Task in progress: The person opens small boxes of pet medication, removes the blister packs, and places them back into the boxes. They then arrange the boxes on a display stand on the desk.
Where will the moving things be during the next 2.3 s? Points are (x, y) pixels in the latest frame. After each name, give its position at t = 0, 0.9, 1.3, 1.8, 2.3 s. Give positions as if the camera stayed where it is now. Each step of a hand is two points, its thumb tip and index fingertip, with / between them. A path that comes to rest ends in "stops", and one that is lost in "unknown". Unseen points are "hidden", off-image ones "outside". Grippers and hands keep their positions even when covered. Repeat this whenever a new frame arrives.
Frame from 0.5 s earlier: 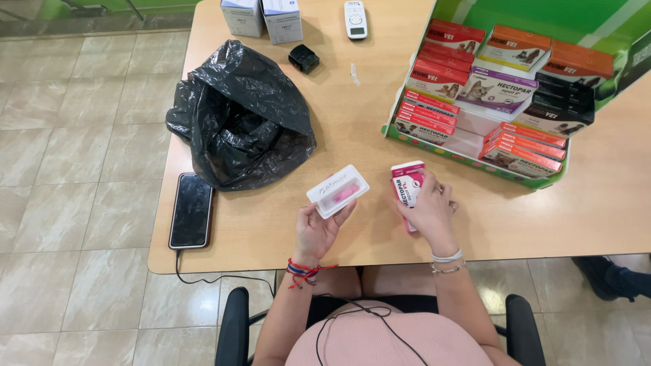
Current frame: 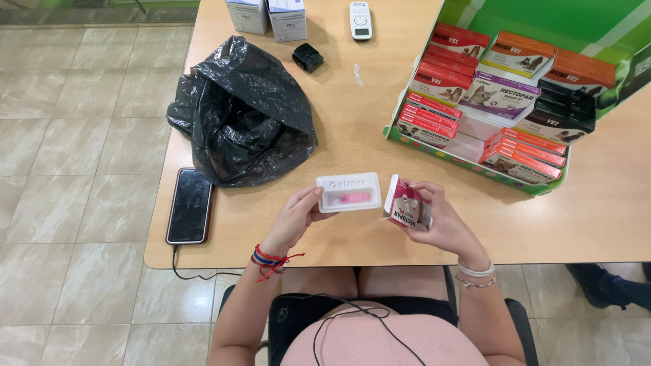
pink and white Hectopar medication box: (408, 203) (394, 212) (388, 214) (393, 214) (392, 209)
white blister pack with pink pipette: (349, 192) (363, 207) hidden hidden hidden
left hand: (320, 189)/(333, 183) (360, 198)/(371, 193) (373, 206)/(376, 183) (378, 218)/(372, 177) (377, 216)/(369, 199)
right hand: (402, 229)/(414, 191) (391, 240)/(399, 202) (385, 240)/(395, 204) (402, 245)/(413, 192) (416, 223)/(422, 194)

